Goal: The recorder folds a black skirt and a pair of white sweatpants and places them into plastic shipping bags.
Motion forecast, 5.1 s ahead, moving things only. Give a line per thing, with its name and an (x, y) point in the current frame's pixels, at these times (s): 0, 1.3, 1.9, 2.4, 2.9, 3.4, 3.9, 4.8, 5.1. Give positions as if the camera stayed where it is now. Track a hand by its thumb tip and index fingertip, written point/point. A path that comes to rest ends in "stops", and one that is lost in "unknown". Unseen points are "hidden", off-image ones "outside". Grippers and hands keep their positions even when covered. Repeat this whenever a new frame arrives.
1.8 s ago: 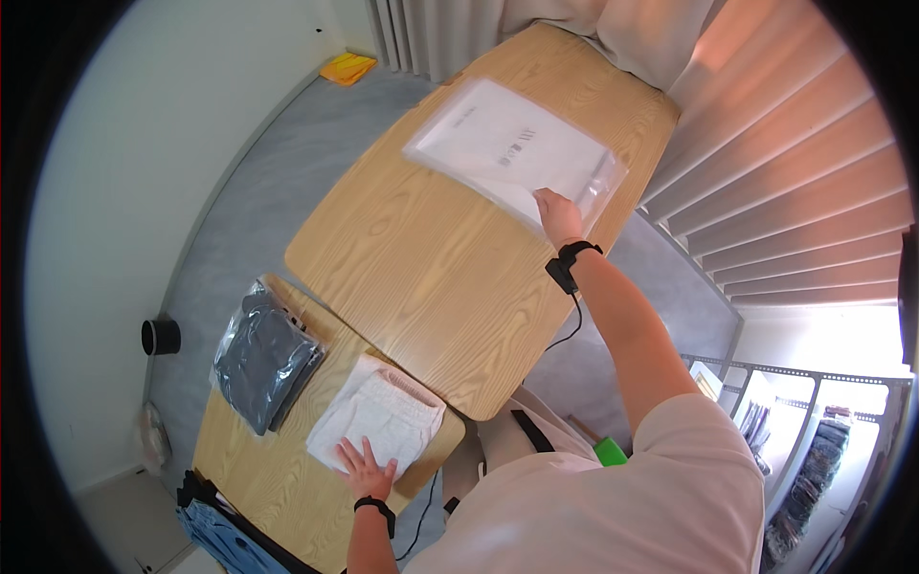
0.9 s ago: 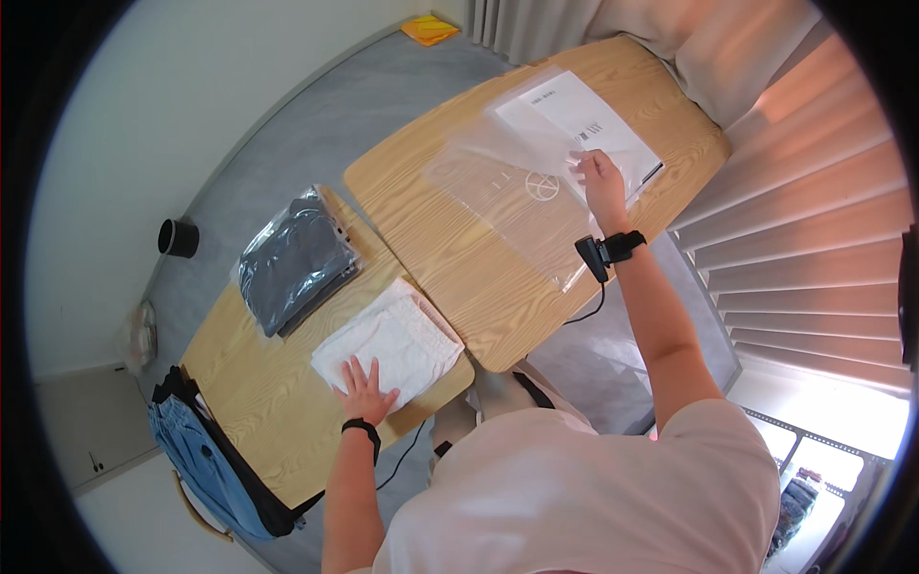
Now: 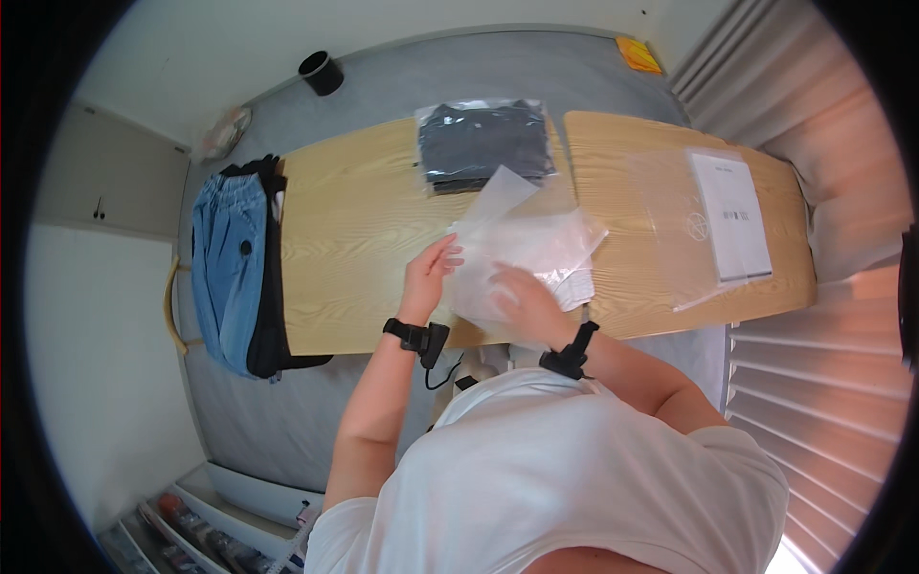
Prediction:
clear plastic bag: (520, 247) (367, 254) (348, 249) stops
folded white sweatpants: (538, 270) (538, 270) (538, 270) (533, 267) (534, 276) (422, 295) (400, 302) (407, 283) (406, 278)
left hand: (444, 259)/(449, 238) (330, 278)/(334, 273) (311, 290)/(295, 284) (460, 309)/(450, 288) (501, 296)/(493, 279) (406, 337)/(390, 323) (392, 347)/(381, 344) (465, 313)/(422, 280) (453, 309)/(409, 273)
right hand: (499, 297)/(498, 285) (423, 259)/(430, 266) (431, 295)/(434, 300) (580, 261)/(597, 266) (577, 264)/(577, 263) (459, 254)/(464, 245) (429, 274)/(433, 244) (422, 279)/(426, 267) (418, 286)/(421, 266)

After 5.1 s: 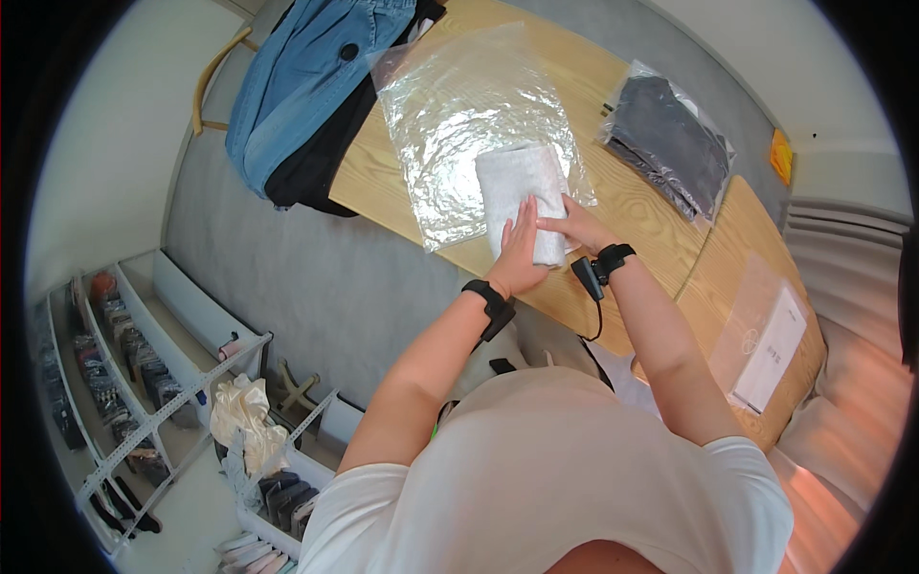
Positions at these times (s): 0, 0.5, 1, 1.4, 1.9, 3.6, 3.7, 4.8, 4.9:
clear plastic bag: (477, 126) (477, 126) (482, 131) (479, 130) (476, 126) (474, 126) (479, 125) (473, 158) (475, 158)
folded white sweatpants: (521, 201) (570, 214) (630, 262) (613, 266) (564, 268) (518, 228) (522, 216) (478, 190) (483, 191)
left hand: (546, 264)/(531, 200) (460, 245)/(458, 233) (467, 236)/(462, 231) (466, 236)/(463, 229) (459, 238)/(473, 217) (515, 255)/(548, 227) (520, 263)/(555, 238) (449, 284)/(449, 268) (431, 275)/(424, 263)
right hand: (536, 222)/(539, 198) (584, 236)/(591, 212) (641, 284)/(647, 265) (624, 289)/(631, 267) (578, 300)/(592, 265) (535, 234)/(549, 215) (534, 227)/(546, 208) (524, 225)/(538, 196) (526, 270)/(526, 239)

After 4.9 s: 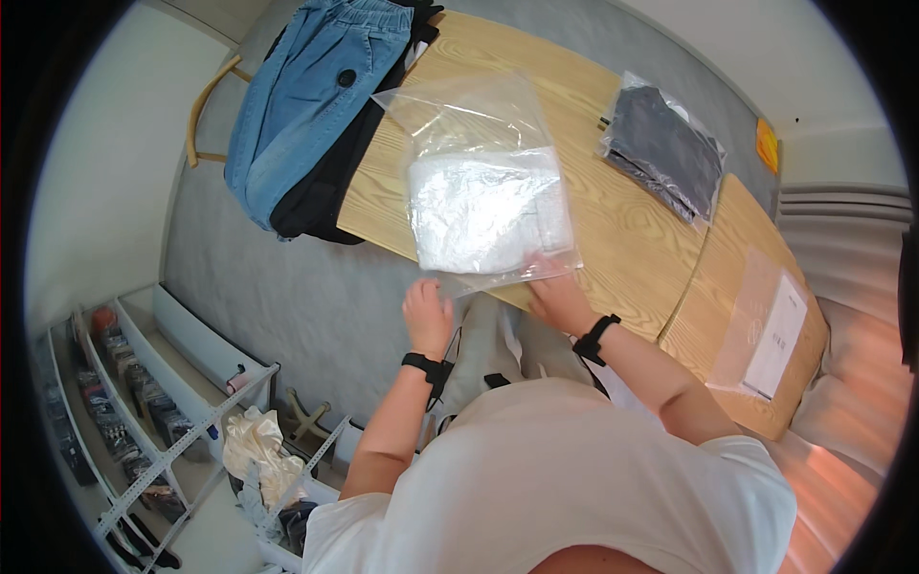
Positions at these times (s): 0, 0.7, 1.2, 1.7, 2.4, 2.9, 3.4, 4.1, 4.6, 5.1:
clear plastic bag: (481, 179) (483, 185) (523, 160) (512, 102) (506, 211) (505, 204) (501, 208) (507, 213) stops
folded white sweatpants: (488, 211) (491, 201) (523, 202) (503, 98) (501, 158) (502, 165) (500, 170) (502, 170) (500, 178) (498, 202)
left hand: (445, 298)/(439, 288) (418, 269)/(408, 274) (218, 179)/(236, 201) (268, 139)/(265, 154) (428, 307)/(414, 295) (448, 211)/(440, 216) (451, 224)/(449, 225) (413, 250)/(415, 226) (433, 238)/(441, 239) (417, 229)/(428, 250)
right hand: (538, 286)/(537, 256) (585, 231)/(589, 237) (794, 129)/(787, 164) (742, 126)/(732, 138) (600, 287)/(607, 278) (557, 207)/(553, 206) (559, 214)/(558, 225) (608, 245)/(612, 217) (590, 239)/(583, 232) (594, 231)/(589, 236)

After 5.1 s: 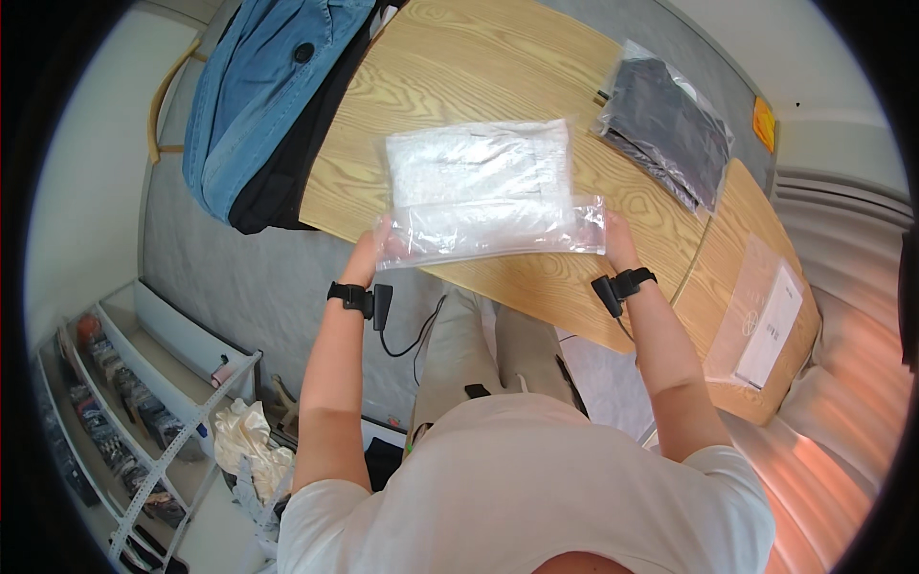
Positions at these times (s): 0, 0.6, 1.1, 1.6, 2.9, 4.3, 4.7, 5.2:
left hand: (388, 216)/(403, 238) (365, 195)/(381, 205) (379, 230)/(392, 240) (378, 221)/(384, 231) (478, 224)/(481, 178) (459, 209)/(470, 171) (472, 232)/(484, 194) (471, 233)/(484, 194)
right hand: (587, 218)/(581, 222) (589, 167)/(577, 174) (591, 212)/(583, 222) (509, 217)/(516, 188) (498, 208)/(501, 169) (503, 197)/(501, 167) (494, 214)/(490, 182) (493, 213)/(490, 182)

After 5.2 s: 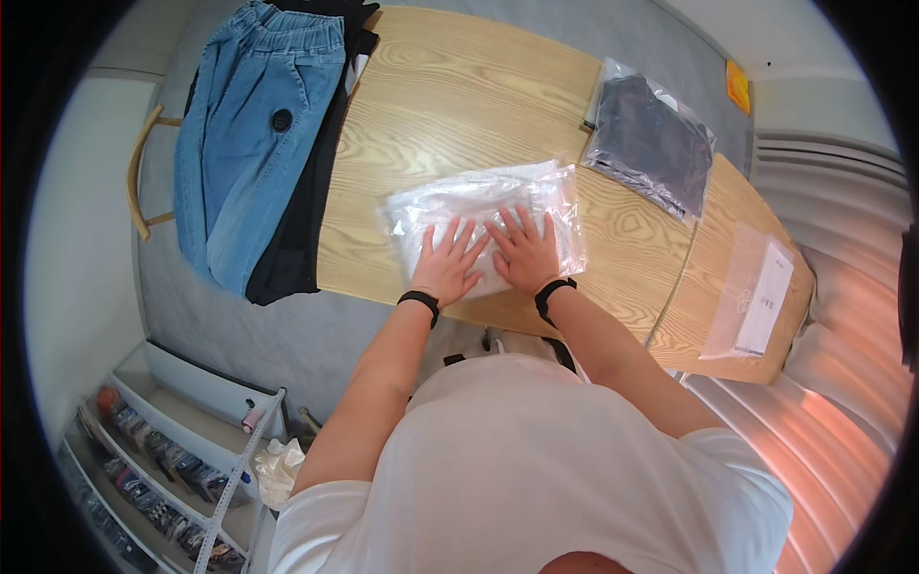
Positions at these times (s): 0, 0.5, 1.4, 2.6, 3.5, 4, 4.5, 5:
clear plastic bag: (485, 227) (482, 233) (483, 240) (499, 262) (499, 250) (500, 257) (502, 251) (657, 215)
folded white sweatpants: (485, 227) (479, 233) (482, 241) (500, 262) (499, 250) (500, 257) (502, 251) (657, 215)
left hand: (479, 274)/(485, 236) (439, 307)/(445, 267) (373, 238)/(374, 213) (463, 280)/(463, 245) (480, 282)/(493, 245) (438, 257)/(425, 223) (431, 278)/(418, 256) (558, 213)/(548, 183)
right hand: (497, 253)/(489, 225) (534, 243)/(537, 214) (556, 248)/(560, 201) (518, 279)/(527, 250) (505, 275)/(504, 246) (545, 270)/(571, 240) (550, 268)/(563, 258) (679, 254)/(685, 243)

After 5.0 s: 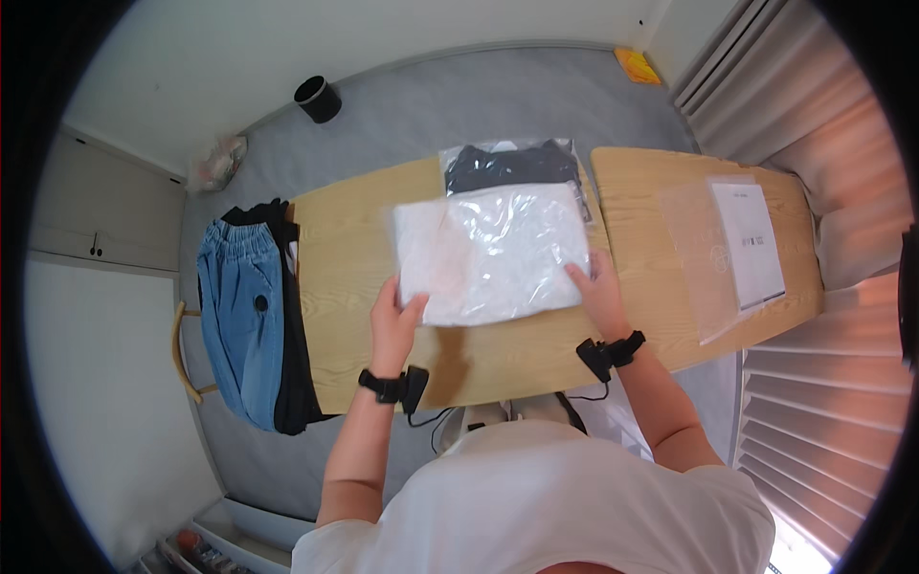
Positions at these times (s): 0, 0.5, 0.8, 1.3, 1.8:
clear plastic bag: (491, 254) (510, 180) stops
folded white sweatpants: (491, 254) (510, 180) stops
left hand: (422, 297)/(410, 280) (448, 219)/(432, 221) (407, 272)/(391, 268) (329, 338)/(319, 330) (300, 352)/(284, 343)
right hand: (564, 267)/(572, 253) (570, 195)/(577, 199) (607, 222)/(610, 221) (574, 273)/(587, 255) (540, 298)/(557, 270)

